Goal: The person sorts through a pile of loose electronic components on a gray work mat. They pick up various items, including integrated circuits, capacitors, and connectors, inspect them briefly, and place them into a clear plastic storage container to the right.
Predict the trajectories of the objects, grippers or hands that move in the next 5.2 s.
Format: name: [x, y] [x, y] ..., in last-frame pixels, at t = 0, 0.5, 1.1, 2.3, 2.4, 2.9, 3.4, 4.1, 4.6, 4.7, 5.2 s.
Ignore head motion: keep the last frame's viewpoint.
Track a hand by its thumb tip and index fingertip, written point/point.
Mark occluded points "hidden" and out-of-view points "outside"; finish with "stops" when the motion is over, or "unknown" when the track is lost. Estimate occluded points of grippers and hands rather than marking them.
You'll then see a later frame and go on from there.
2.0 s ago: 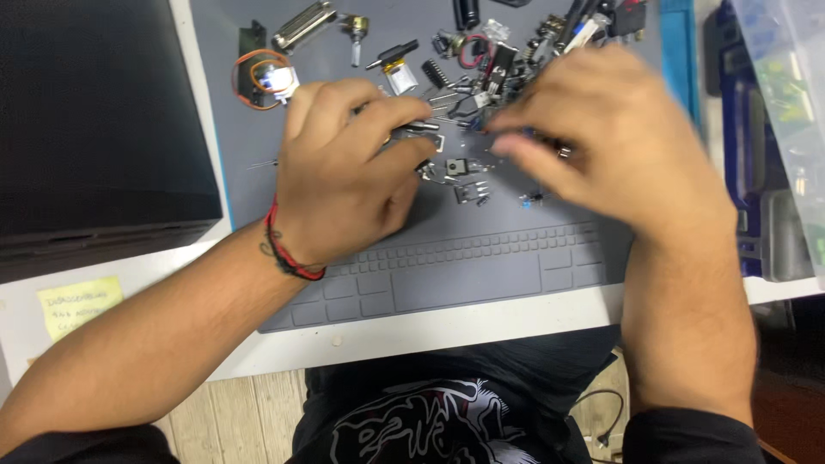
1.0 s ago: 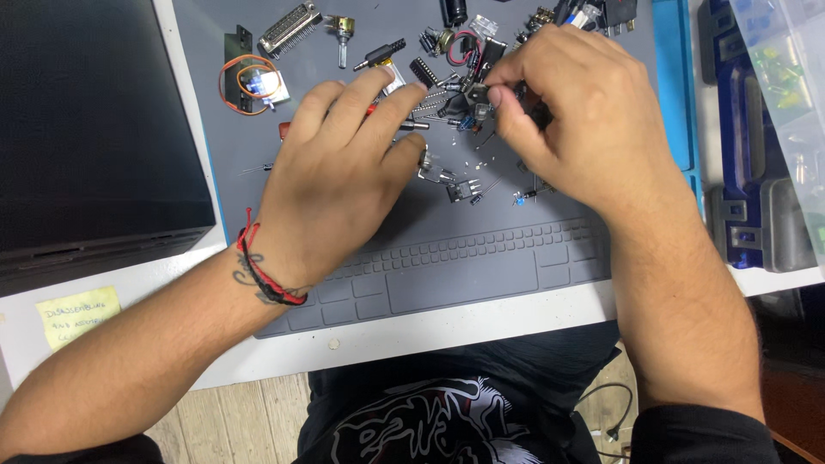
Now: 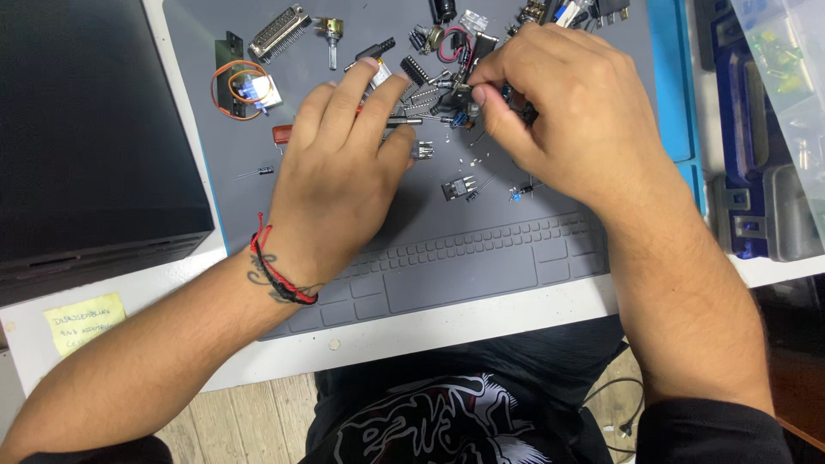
bunch of black three-legged transistors: [458, 188] [465, 185] [440, 159] [425, 161] [431, 160] [439, 158] [429, 136] [456, 131] [451, 137] [451, 137] [446, 142]
left hand: [411, 135]/[395, 141] [462, 186]/[445, 177] [424, 166]/[408, 159] [428, 196]/[407, 155] [430, 188]/[411, 155] [421, 155]/[398, 179] [437, 155]/[400, 116] [432, 143]/[436, 106] [434, 137]/[423, 97] [436, 142]/[424, 102] [415, 132]/[426, 95]
right hand: [485, 87]/[487, 86] [488, 84]/[490, 83] [482, 85]/[486, 87] [442, 143]/[444, 135] [471, 92]/[476, 92] [497, 55]/[503, 75] [431, 189]/[418, 101] [432, 147]/[435, 104] [420, 146]/[437, 117] [420, 143]/[435, 118] [418, 150]/[434, 120]

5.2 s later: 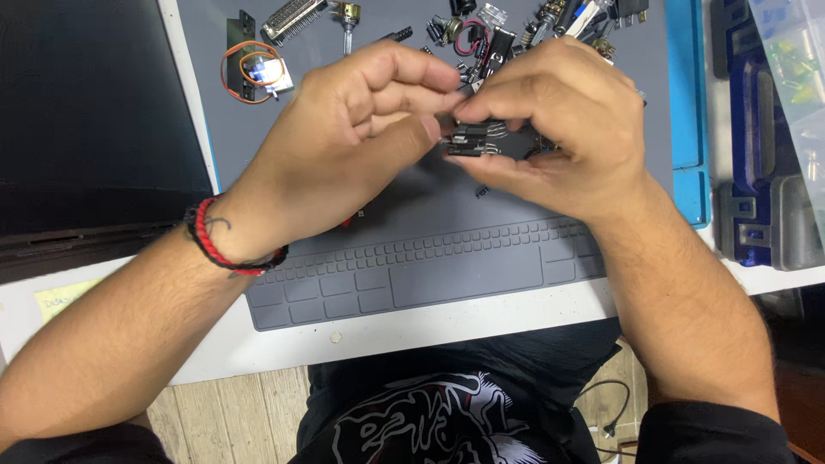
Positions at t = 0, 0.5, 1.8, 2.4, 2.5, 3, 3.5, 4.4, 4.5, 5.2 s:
bunch of black three-legged transistors: [472, 137] [474, 137] [431, 104] [432, 105] [433, 105] [436, 109] [448, 116] [442, 108] [442, 108] [466, 126]
left hand: [444, 124]/[457, 87] [465, 153]/[464, 105] [434, 107]/[437, 85] [438, 108]/[445, 90] [437, 108]/[444, 91] [434, 114]/[444, 84] [452, 139]/[438, 84] [453, 138]/[448, 76] [451, 132]/[448, 81] [452, 132]/[460, 102]
right hand: [444, 143]/[463, 113] [450, 134]/[460, 114] [442, 107]/[454, 98] [454, 122]/[457, 101] [460, 120]/[457, 101] [451, 119]/[455, 99] [470, 119]/[461, 112] [457, 112]/[458, 104] [464, 105]/[455, 100] [452, 127]/[459, 99]

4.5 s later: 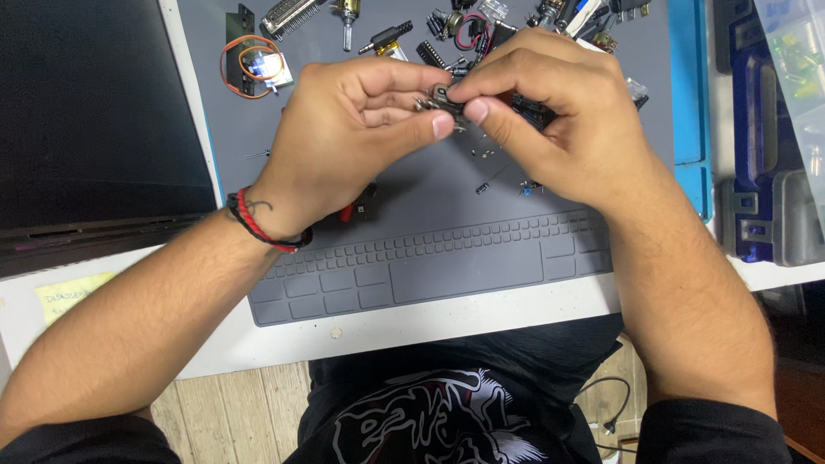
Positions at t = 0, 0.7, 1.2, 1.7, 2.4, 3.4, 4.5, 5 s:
bunch of black three-legged transistors: [442, 103] [466, 121] [465, 115] [455, 105] [452, 93] [453, 103] [444, 125] [442, 141]
left hand: [451, 127]/[448, 75] [452, 126]/[460, 96] [448, 115]/[454, 82] [443, 112]/[431, 81] [431, 88]/[434, 72] [437, 95]/[430, 84] [436, 136]/[439, 121] [433, 168]/[438, 138]
right hand: [464, 100]/[455, 95] [452, 121]/[459, 94] [459, 120]/[454, 87] [450, 115]/[447, 75] [455, 98]/[470, 79] [450, 109]/[460, 94] [443, 139]/[455, 102] [498, 63]/[500, 71]

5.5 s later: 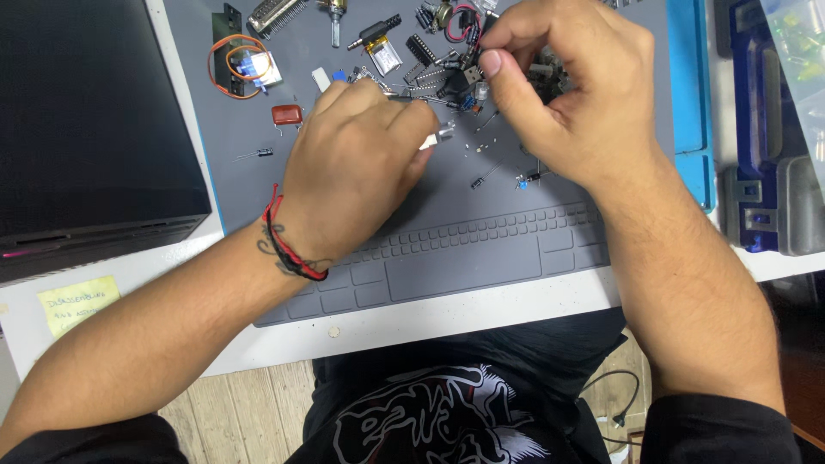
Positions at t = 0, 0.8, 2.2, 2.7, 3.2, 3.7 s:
bunch of black three-legged transistors: [434, 137] [457, 162] [456, 160] [452, 164] [454, 159] [436, 165]
left hand: [421, 144]/[413, 140] [458, 167]/[428, 172] [433, 157]/[433, 175] [439, 170]/[436, 170] [437, 162]/[418, 184] [415, 183]/[385, 168]
right hand: [493, 45]/[498, 50] [500, 42]/[500, 44] [493, 46]/[496, 55] [490, 49]/[493, 60] [492, 50]/[494, 63] [453, 179]/[456, 148]

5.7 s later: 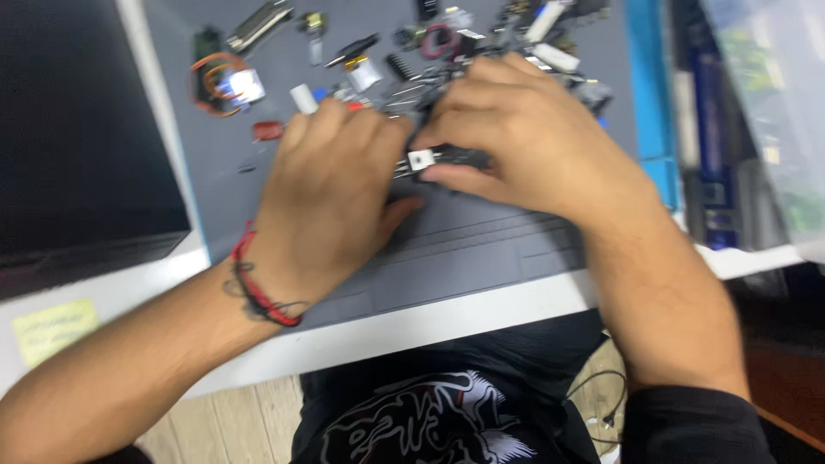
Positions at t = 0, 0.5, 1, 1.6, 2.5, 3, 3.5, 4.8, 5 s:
bunch of black three-legged transistors: [410, 164] [415, 162] [418, 162] [403, 114] [384, 105] [392, 115] [399, 124] stops
left hand: [421, 204]/[404, 130] [421, 189]/[394, 155] [412, 175]/[395, 166] [396, 131]/[404, 104] [385, 124]/[394, 105] [397, 133]/[391, 119] [406, 139]/[403, 118] [405, 137]/[407, 109] [403, 135]/[405, 107]

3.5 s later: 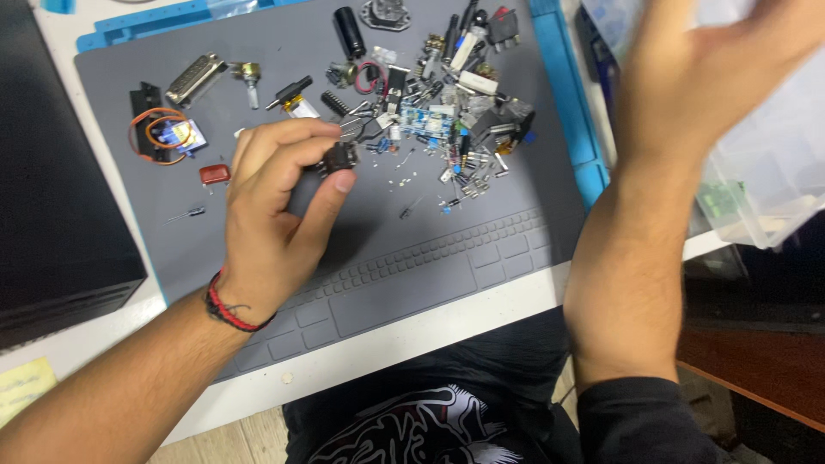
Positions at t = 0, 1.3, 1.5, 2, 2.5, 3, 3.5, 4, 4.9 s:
bunch of black three-legged transistors: [338, 159] [335, 158] [330, 160] [345, 169] [346, 167] [333, 161] [336, 168] [343, 158] [359, 168]
left hand: [346, 172]/[341, 153] [341, 172]/[341, 145] [339, 170]/[339, 143] [353, 181]/[352, 157] [354, 175]/[351, 154] [338, 173]/[337, 137] [343, 173]/[341, 157] [336, 170]/[333, 159] [353, 184]/[347, 151]
right hand: outside [364, 163]/[360, 135] [387, 128]/[383, 126] unknown

